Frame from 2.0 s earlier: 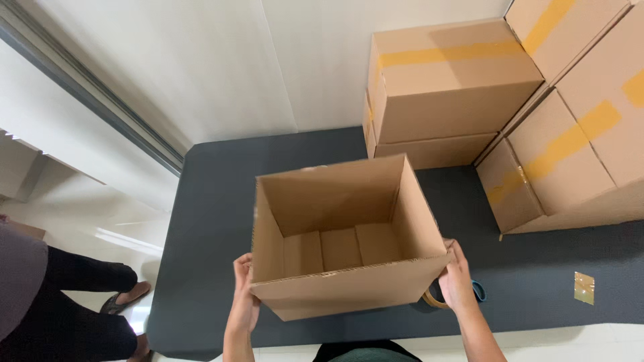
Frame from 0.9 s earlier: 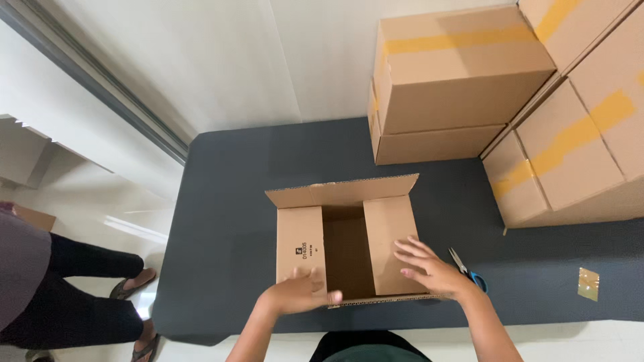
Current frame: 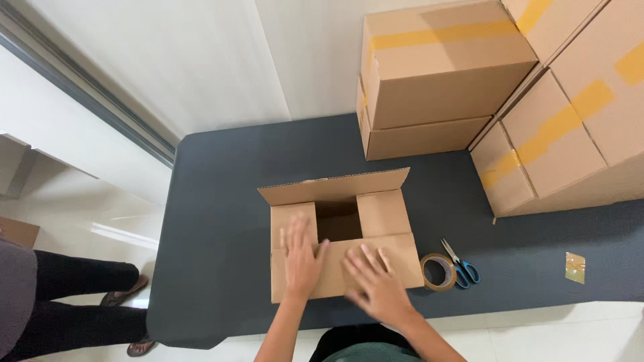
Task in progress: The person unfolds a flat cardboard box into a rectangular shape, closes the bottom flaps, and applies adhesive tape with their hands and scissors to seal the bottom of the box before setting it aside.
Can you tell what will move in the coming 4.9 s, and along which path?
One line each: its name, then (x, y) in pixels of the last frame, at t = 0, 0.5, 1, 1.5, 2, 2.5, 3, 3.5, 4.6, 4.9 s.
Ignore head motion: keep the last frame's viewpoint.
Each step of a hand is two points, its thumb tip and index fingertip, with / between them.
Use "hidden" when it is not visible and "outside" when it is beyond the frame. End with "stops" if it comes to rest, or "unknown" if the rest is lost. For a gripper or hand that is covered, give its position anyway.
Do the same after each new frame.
roll of yellow-brown packing tape: (437, 271) (437, 271) (437, 271) (437, 271) (453, 266) (409, 223) (342, 236) (345, 238) (336, 245) (335, 246)
left hand: (326, 240)/(309, 217) (322, 188)/(324, 175) (331, 252)/(332, 236) (334, 250)/(332, 234) (333, 251)/(332, 234) (321, 257)/(331, 237) (323, 256)/(330, 242) (325, 250)/(327, 237) (333, 258)/(325, 235) (330, 254)/(327, 232)
right hand: (344, 294)/(343, 259) (343, 299)/(335, 262) (346, 295)/(344, 265) (461, 285)/(469, 301) (449, 278)/(437, 284) (404, 239)/(400, 237) (361, 239)/(370, 236) (367, 238)/(371, 236) (341, 259)/(346, 232) (347, 268)/(351, 246)

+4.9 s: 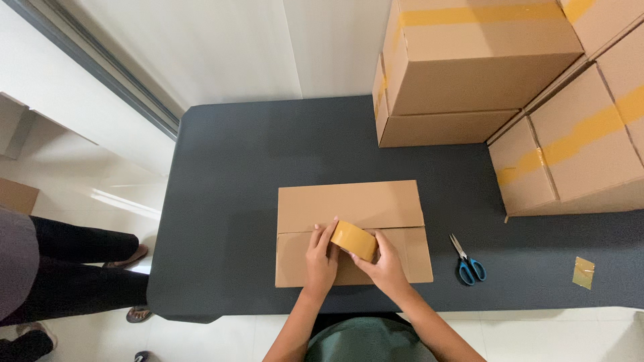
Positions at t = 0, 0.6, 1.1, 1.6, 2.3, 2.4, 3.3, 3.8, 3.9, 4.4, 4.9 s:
roll of yellow-brown packing tape: (353, 239) (354, 236) (349, 237) (346, 240) (343, 239) (342, 239) (337, 239) (336, 237) (335, 236) (329, 233) (319, 234)
left hand: (338, 242)/(337, 219) (341, 242)/(339, 228) (339, 235)/(337, 229) (331, 238)/(330, 235) (326, 237)/(324, 232) (326, 237)/(325, 232) (319, 230)/(320, 231) (311, 233)/(315, 238) (311, 238)/(314, 243) (305, 231)/(301, 235) (297, 222)/(299, 225)
right hand: (355, 258)/(361, 235) (348, 221)/(340, 212) (347, 221)/(342, 212) (347, 222)/(339, 214) (350, 221)/(337, 213) (348, 222)/(337, 214) (342, 219)/(332, 213) (341, 220)/(329, 214) (338, 220)/(327, 213) (342, 228)/(323, 207) (324, 262)/(337, 235)

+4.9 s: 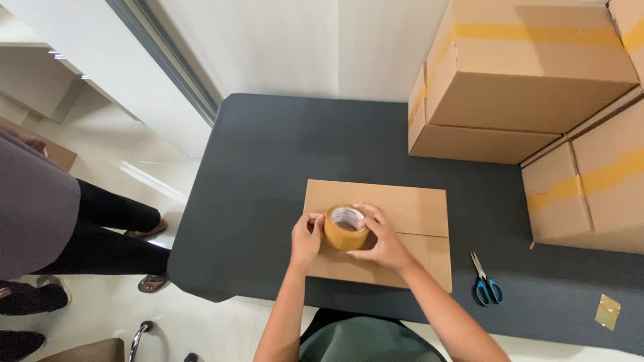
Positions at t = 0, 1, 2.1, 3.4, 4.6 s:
roll of yellow-brown packing tape: (345, 227) (363, 223) (359, 230) (360, 231) (471, 242)
left hand: (321, 215)/(323, 218) (262, 216)/(261, 218) (258, 223)/(257, 226) (294, 232)/(288, 229) (337, 256)/(327, 196)
right hand: (344, 257)/(360, 232) (380, 231)/(377, 211) (366, 235)/(364, 212) (371, 236)/(367, 214) (483, 249)/(481, 230)

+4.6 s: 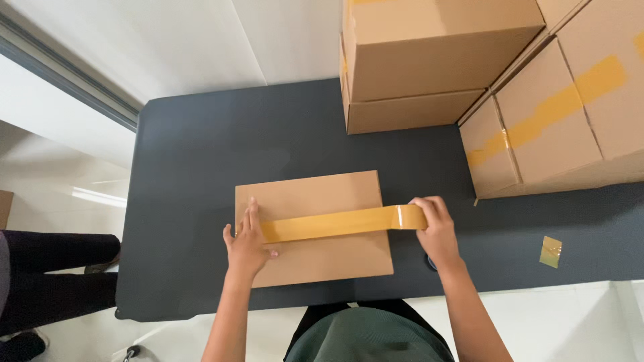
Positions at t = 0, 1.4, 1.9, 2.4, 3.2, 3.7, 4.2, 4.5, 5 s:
brown cardboard box: (312, 227) (306, 228) (303, 232) (340, 216) (328, 217) (325, 217) (333, 221) stops
roll of yellow-brown packing tape: (406, 217) (398, 221) (396, 221) (336, 204) (359, 207) (360, 205) (355, 203) stops
blue-handled scissors: (430, 262) (430, 262) (430, 262) (430, 262) (430, 262) (430, 262) (437, 247) (429, 244) (456, 256)
left hand: (276, 259)/(253, 200) (399, 234)/(372, 204) (248, 231)/(236, 249) (279, 224)/(278, 199) (317, 247)/(276, 202) (354, 249)/(307, 194) (390, 292)/(366, 264) (429, 311)/(447, 294) (353, 281)/(345, 270)
right hand: (420, 221)/(413, 204) (402, 227)/(403, 217) (385, 226)/(373, 229) (352, 217)/(367, 188) (386, 214)/(389, 180) (377, 215)/(403, 178) (433, 261)/(439, 252) (433, 259)/(437, 255) (441, 276)/(439, 262)

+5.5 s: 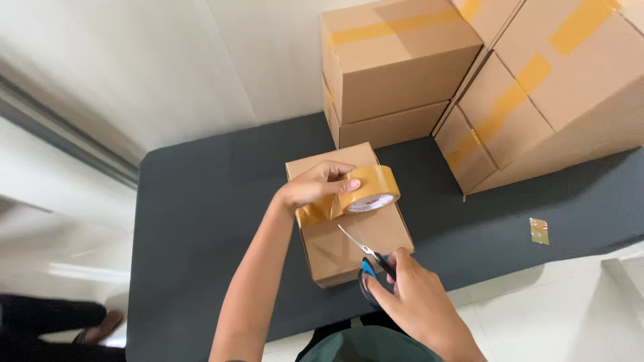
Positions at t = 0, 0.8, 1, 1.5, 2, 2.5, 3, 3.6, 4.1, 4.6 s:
roll of yellow-brown packing tape: (367, 189) (375, 181) (373, 177) (370, 174) (364, 156) (453, 250) (499, 251) (459, 241) (399, 245) (395, 244)
blue-handled scissors: (369, 255) (354, 230) (353, 228) (355, 230) (366, 230) (441, 216) (453, 227) (414, 219) (436, 237) (424, 244)
left hand: (360, 184)/(355, 195) (349, 181)/(371, 178) (343, 178)/(366, 174) (340, 176)/(364, 172) (337, 165)/(356, 158) (466, 270)/(458, 278) (516, 273)/(515, 267) (481, 263)/(467, 265) (416, 259)/(409, 252) (408, 261)/(405, 257)
right hand: (366, 280)/(386, 275) (357, 238)/(371, 251) (352, 236)/(367, 249) (363, 242)/(360, 252) (370, 243)/(375, 247) (438, 248)/(445, 245) (455, 237)/(449, 228) (401, 253)/(406, 224) (428, 251)/(428, 244) (428, 260)/(429, 254)

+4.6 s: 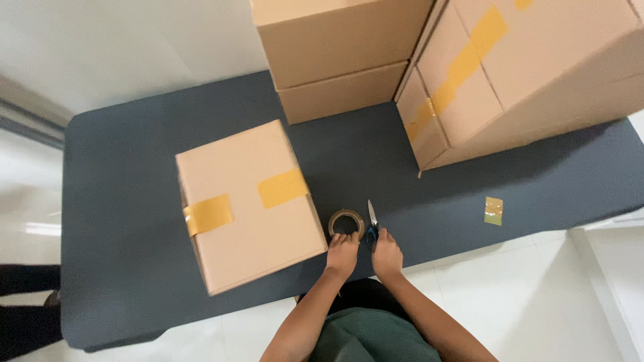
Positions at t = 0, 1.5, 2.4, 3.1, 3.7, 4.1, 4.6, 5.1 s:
brown cardboard box: (252, 205) (254, 207) (265, 203) (267, 206) (269, 203) (264, 201) (303, 194) (316, 191)
blue-handled scissors: (373, 227) (343, 246) stops
left hand: (356, 243)/(354, 239) (178, 203)/(190, 214) (199, 223)/(179, 223) (216, 234)/(180, 202) (246, 236)/(212, 199) (261, 231)/(220, 189) (237, 247)/(236, 239) (248, 273)/(236, 255)
right hand: (378, 243)/(380, 236) (204, 193)/(205, 187) (206, 201)/(217, 205) (222, 203)/(235, 211) (230, 207)/(241, 213) (242, 194)/(251, 189) (296, 208)/(289, 175) (399, 214)/(382, 199)

